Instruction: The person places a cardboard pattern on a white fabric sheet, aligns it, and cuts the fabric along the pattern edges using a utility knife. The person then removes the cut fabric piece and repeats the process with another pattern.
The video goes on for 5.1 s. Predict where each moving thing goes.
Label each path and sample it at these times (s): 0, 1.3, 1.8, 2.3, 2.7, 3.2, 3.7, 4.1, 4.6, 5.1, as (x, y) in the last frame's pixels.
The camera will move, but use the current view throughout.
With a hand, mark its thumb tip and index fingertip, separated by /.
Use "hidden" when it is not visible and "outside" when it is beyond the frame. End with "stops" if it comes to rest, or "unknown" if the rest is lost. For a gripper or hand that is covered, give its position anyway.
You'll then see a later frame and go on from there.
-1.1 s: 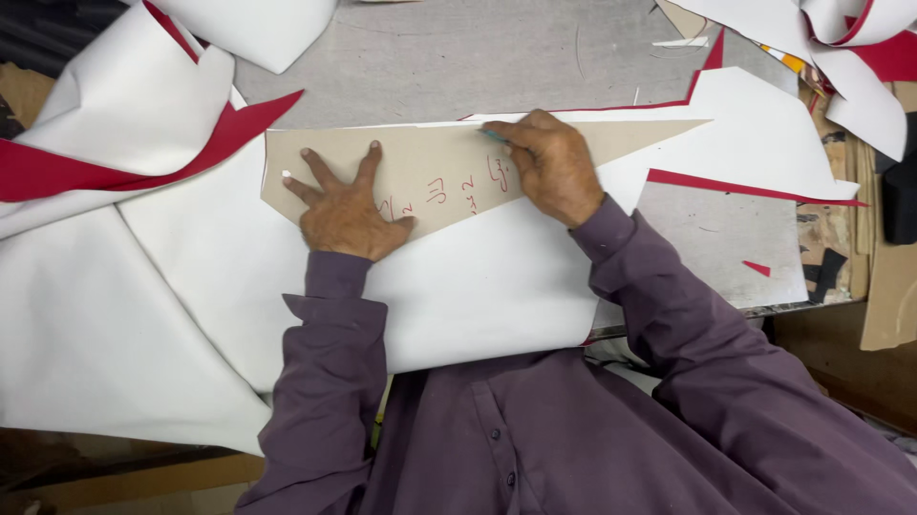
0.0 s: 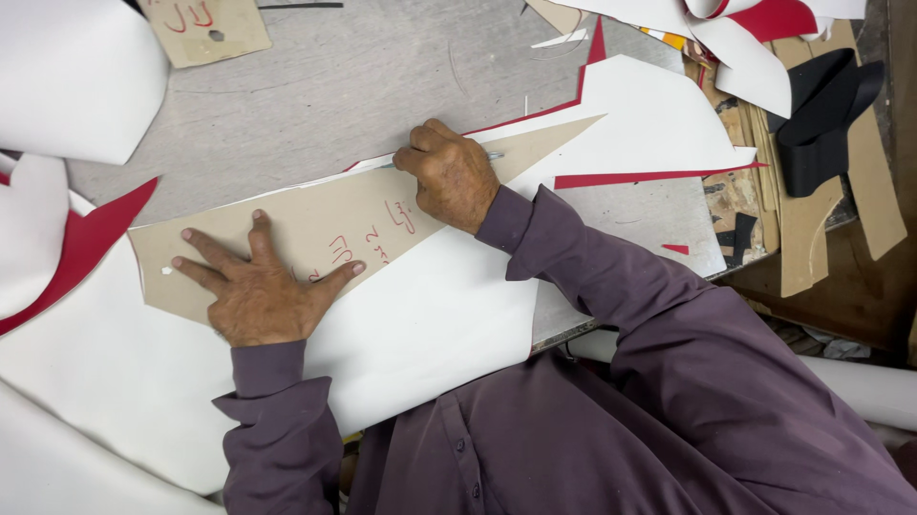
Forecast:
teal and silver pen-like tool: (447, 162) (639, 102) (682, 101) (572, 175) (551, 173) (181, 318) (169, 322) (223, 344) (271, 367) hidden
large white fabric sheet: (401, 329) (401, 329) (401, 329) (389, 332) (412, 326) (378, 361) stops
left hand: (359, 277)/(256, 216) (341, 282)/(244, 218) (346, 276)/(246, 219) (234, 286)/(244, 221) (188, 240)/(234, 216) (188, 247)/(252, 209) (274, 202)/(255, 195) (289, 203)/(267, 190) (277, 230)/(267, 186) (219, 293)/(223, 206)
right hand: (428, 167)/(401, 160) (669, 100)/(650, 97) (653, 116)/(656, 86) (562, 178)/(564, 150) (537, 187)/(539, 157) (192, 332)/(160, 307) (159, 323)/(137, 311) (221, 345)/(189, 327) (271, 364)/(237, 345) (286, 365)/(252, 355)

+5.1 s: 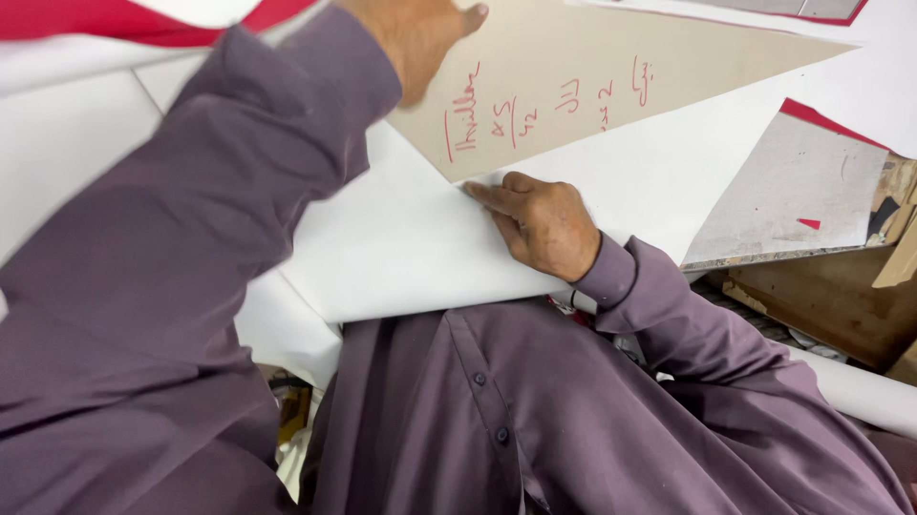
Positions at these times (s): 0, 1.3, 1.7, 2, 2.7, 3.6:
teal and silver pen-like tool: hidden (618, 139) (672, 122) (724, 106) (885, 61) outside
tapered cardboard pattern with red writing: (567, 77) (567, 77) (567, 77) (567, 77) (567, 77) (662, 41)
left hand: (418, 107)/outside (432, 131)/(526, 22) (442, 137)/(514, 31) (412, 148)/(467, 44) (348, 164)/(405, 57) (689, 74)/(706, 40)
right hand: (497, 207)/(471, 183) (593, 155)/(564, 138) (650, 139)/(628, 117) (701, 119)/(681, 102) (854, 73)/(842, 59) outside

